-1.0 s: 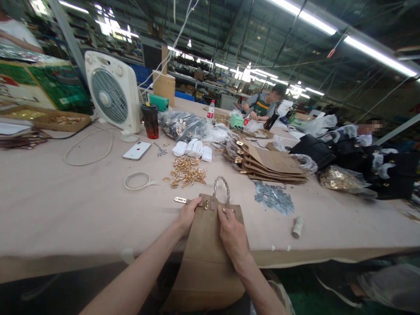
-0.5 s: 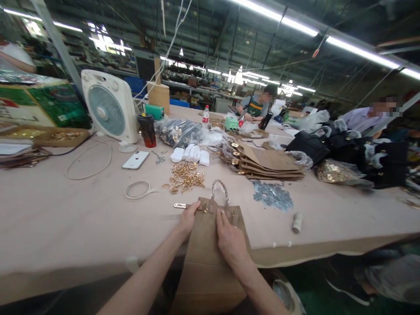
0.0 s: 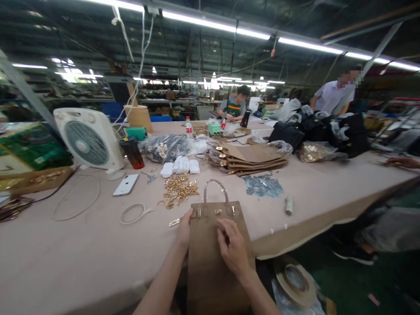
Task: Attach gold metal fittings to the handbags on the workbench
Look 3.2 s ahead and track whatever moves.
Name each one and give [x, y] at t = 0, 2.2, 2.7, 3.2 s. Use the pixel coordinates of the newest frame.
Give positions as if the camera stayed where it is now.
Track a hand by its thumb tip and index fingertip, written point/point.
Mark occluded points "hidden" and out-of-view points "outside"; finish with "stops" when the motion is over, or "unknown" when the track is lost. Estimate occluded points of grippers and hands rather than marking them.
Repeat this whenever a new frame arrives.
tan handbag panel with handle: [215, 254] [306, 278] [248, 259] [222, 242]
left hand: [197, 209]/[206, 209] [262, 210]/[258, 191] [224, 237]/[230, 204] [205, 216]/[201, 203]
right hand: [223, 232]/[217, 221] outside/[351, 280] [297, 244]/[288, 223] [246, 221]/[245, 210]

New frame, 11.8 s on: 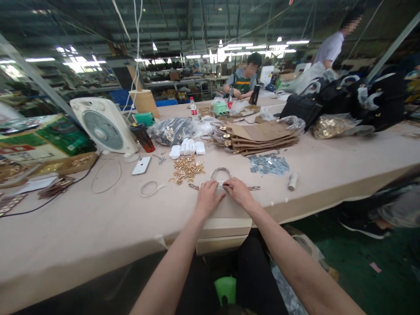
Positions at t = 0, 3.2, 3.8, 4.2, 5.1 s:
tan handbag panel with handle: [223, 214] [228, 193] [224, 208] stops
left hand: [223, 193]/[220, 183] [220, 190]/[221, 178] [206, 195]/[202, 185] [207, 192]/[206, 185] [205, 190]/[206, 189]
right hand: [225, 186]/[222, 186] [256, 173]/[248, 174] [240, 188]/[237, 183] stops

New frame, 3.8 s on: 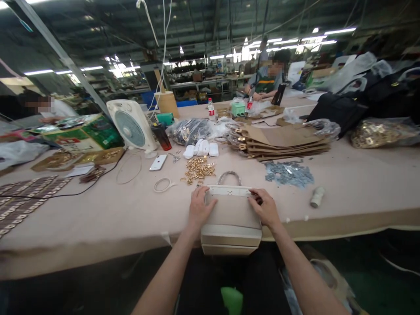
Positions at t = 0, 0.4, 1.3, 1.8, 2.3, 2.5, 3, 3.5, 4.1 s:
left hand: [214, 200]/[210, 189] [215, 197]/[214, 189] [213, 195]/[214, 193] [223, 198]/[226, 191] [249, 200]/[246, 196] [249, 201]/[246, 196] [248, 197]/[249, 191] [248, 198]/[248, 190] [250, 199]/[245, 189]
right hand: [250, 198]/[248, 192] [252, 199]/[249, 191] [250, 199]/[247, 190] [251, 199]/[245, 192] [252, 197]/[251, 190] [259, 194]/[259, 189] [297, 195]/[288, 193] [278, 181]/[278, 182] [278, 184]/[278, 184]

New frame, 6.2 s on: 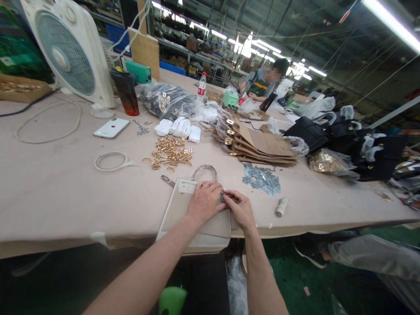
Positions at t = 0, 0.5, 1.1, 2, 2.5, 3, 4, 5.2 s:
square silver backing plate: hidden hidden hidden [257, 186] [253, 181] [207, 190] [201, 191] [204, 193]
left hand: [228, 201]/[226, 190] [227, 202]/[226, 190] [228, 200]/[229, 190] [217, 202]/[221, 185] [207, 201]/[207, 188] [209, 199]/[207, 187] stops
right hand: [224, 196]/[223, 192] [224, 195]/[224, 191] [266, 192]/[261, 189] [260, 185]/[258, 184] [255, 185]/[254, 182] [210, 190]/[208, 191] [211, 190]/[210, 185] [246, 173]/[248, 173]

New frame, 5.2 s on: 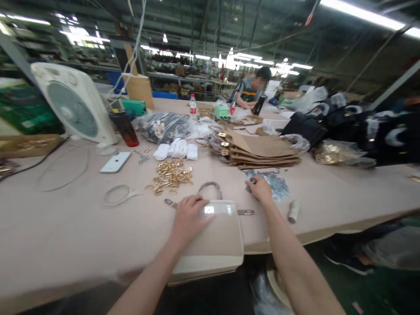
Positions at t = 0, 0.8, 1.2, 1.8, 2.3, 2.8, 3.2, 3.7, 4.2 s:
tan handbag panel with handle: [209, 238] [203, 243] [198, 245] [198, 246] [198, 244] [199, 245] [201, 242] [207, 239] [209, 237]
small silver backing plate: hidden [237, 193] [184, 209] [185, 207] [179, 217] [179, 216] [185, 212] stops
whitish cylindrical tool: [293, 212] [293, 212] [293, 212] [293, 212] [293, 212] [293, 212] [293, 212] [297, 208] [266, 206]
left hand: [212, 215]/[209, 203] [191, 223]/[189, 207] [188, 219]/[188, 211] [192, 225]/[188, 205] [192, 223]/[189, 206] [190, 221]/[188, 206] [191, 219]/[188, 203] [226, 232]/[230, 217] [231, 228]/[228, 217]
right hand: [248, 181]/[250, 181] [238, 188]/[240, 184] [184, 207]/[185, 206] [189, 205]/[191, 204] [183, 210]/[183, 210] [184, 211]/[182, 209] [220, 197]/[219, 190] [288, 202]/[301, 202] [275, 191]/[267, 193]

